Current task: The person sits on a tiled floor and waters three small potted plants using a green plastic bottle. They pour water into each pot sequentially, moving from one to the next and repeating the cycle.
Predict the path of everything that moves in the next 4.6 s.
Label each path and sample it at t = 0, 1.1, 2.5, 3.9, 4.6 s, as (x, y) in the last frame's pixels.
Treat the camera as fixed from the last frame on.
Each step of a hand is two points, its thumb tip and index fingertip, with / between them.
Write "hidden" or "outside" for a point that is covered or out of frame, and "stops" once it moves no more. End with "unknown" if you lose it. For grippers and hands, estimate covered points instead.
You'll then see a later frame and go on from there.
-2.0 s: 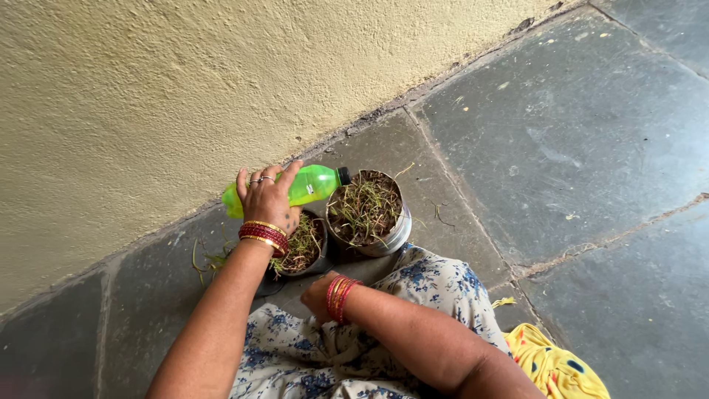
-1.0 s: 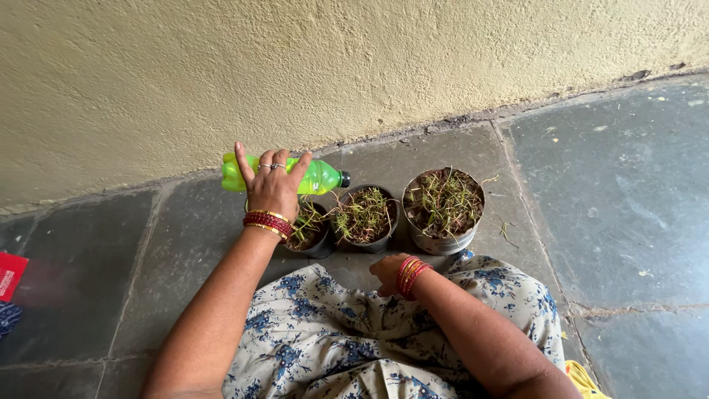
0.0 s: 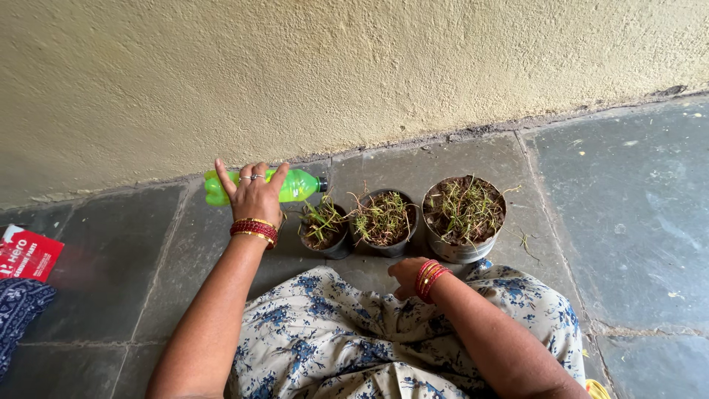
green plastic bottle with black cap: (265, 186) (341, 164) (351, 158) (251, 185) (245, 194)
left hand: (270, 197)/(285, 167) (343, 183)/(365, 145) (355, 157)/(379, 140) (260, 179)/(273, 165) (256, 203)/(265, 174)

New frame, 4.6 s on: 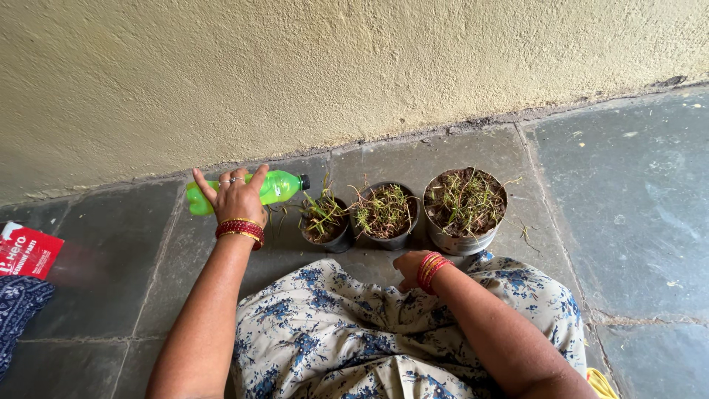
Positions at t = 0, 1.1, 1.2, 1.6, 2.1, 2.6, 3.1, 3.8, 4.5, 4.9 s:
green plastic bottle with black cap: (246, 191) (326, 166) (327, 166) (357, 158) (422, 144) (419, 150) (336, 162) (322, 168) (271, 181) (250, 187)
left hand: (258, 200)/(266, 170) (330, 164)/(352, 147) (331, 165)/(353, 147) (362, 154)/(386, 138) (424, 143)/(455, 126) (413, 156)/(450, 131) (339, 165)/(363, 144) (324, 173)/(347, 149) (277, 177)/(293, 160) (258, 183)/(271, 165)

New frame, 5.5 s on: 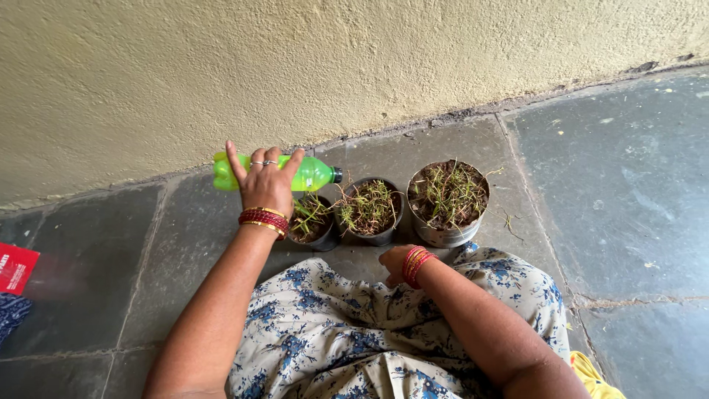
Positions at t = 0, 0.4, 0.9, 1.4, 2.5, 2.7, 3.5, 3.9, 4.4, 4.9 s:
green plastic bottle with black cap: (276, 173) (288, 167) (320, 155) (390, 137) (335, 154) (312, 162) (296, 169) (277, 172) (238, 182) (218, 192)
left hand: (282, 167)/(301, 151) (294, 164)/(315, 147) (322, 155)/(347, 136) (398, 133)/(420, 121) (342, 149)/(362, 138) (317, 158)/(339, 142) (298, 172)/(321, 149) (283, 173)/(302, 152) (245, 187)/(262, 162) (228, 204)/(240, 170)

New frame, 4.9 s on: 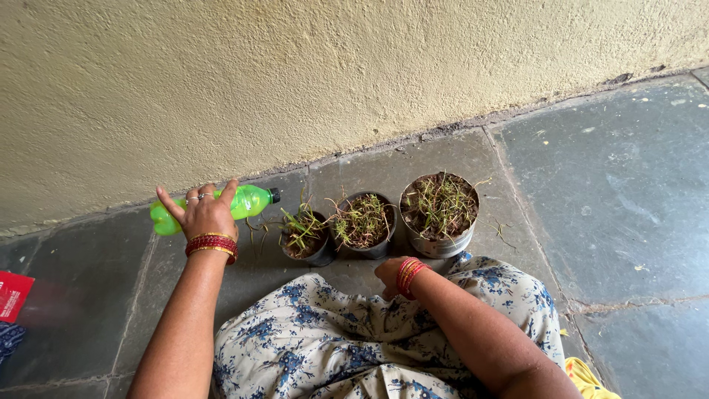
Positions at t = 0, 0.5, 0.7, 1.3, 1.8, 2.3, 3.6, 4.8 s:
green plastic bottle with black cap: (214, 207) (218, 213) (227, 215) (282, 194) (292, 191) (290, 188) (394, 158) (353, 295)
left hand: (224, 219)/(235, 185) (236, 232)/(233, 189) (246, 231)/(243, 191) (287, 201)/(304, 174) (295, 193)/(315, 170) (293, 193)/(312, 168) (399, 154)/(422, 139) (361, 307)/(358, 276)
right hand: (387, 298)/(386, 280) (387, 300)/(385, 280) (387, 300)/(385, 280) (386, 295)/(385, 278) (385, 295)/(383, 276) (385, 295)/(385, 277) (382, 294)/(381, 273) (375, 301)/(358, 271)

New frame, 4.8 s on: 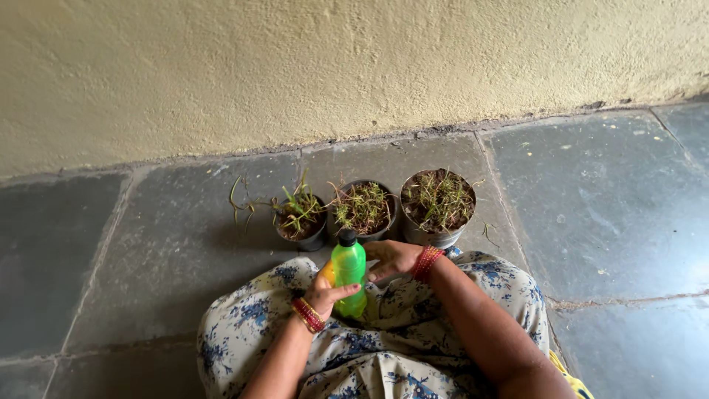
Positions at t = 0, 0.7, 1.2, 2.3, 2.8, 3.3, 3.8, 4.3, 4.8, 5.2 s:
green plastic bottle with black cap: (349, 275) (369, 276) (371, 273) (456, 148) (501, 133) (498, 125) (498, 130) (465, 138) (417, 137) (408, 138)
left hand: (358, 286)/(354, 257) (359, 296)/(342, 259) outside outside (386, 306)/(387, 288) (380, 318)/(383, 293) (383, 315)/(384, 290) (388, 318)/(389, 293) (392, 298)/(385, 290) (379, 301)/(380, 298)
right hand: (373, 281)/(352, 253) (362, 293)/(362, 256) (362, 290)/(371, 248) (433, 160)/(434, 125) (480, 147)/(461, 118) (472, 140)/(451, 118) (473, 149)/(443, 130) (445, 159)/(421, 135) (400, 167)/(369, 151) (398, 170)/(362, 154)

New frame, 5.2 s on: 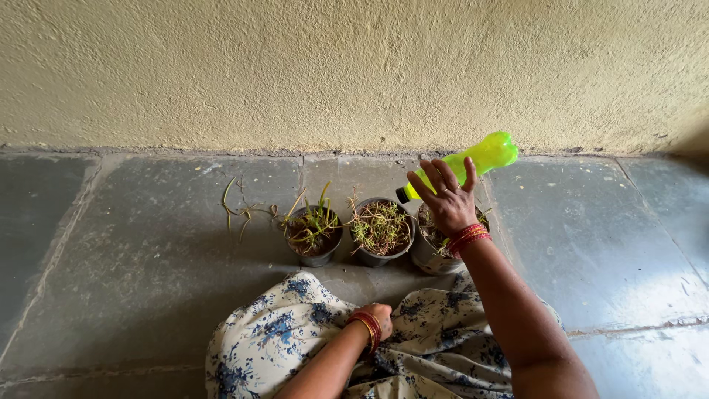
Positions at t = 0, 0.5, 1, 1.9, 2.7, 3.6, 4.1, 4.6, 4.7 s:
green plastic bottle with black cap: (460, 167) (438, 157) (376, 145) (445, 155) (498, 162) (547, 179) (482, 163) (470, 161) (465, 158)
left hand: (386, 324)/(384, 321) (381, 327)/(380, 324) (385, 324)/(377, 326) (378, 320)/(374, 321) (375, 319)/(371, 320) (380, 308)/(374, 311) (377, 308)/(372, 314) (376, 314)/(373, 314) (376, 315)/(372, 316)
right hand: (439, 195)/(410, 175) (418, 182)/(387, 164) (353, 180)/(324, 166) (418, 190)/(390, 169) (467, 185)/(443, 163) (512, 196)/(490, 174) (448, 191)/(427, 173) (439, 189)/(415, 171) (435, 186)/(409, 168)

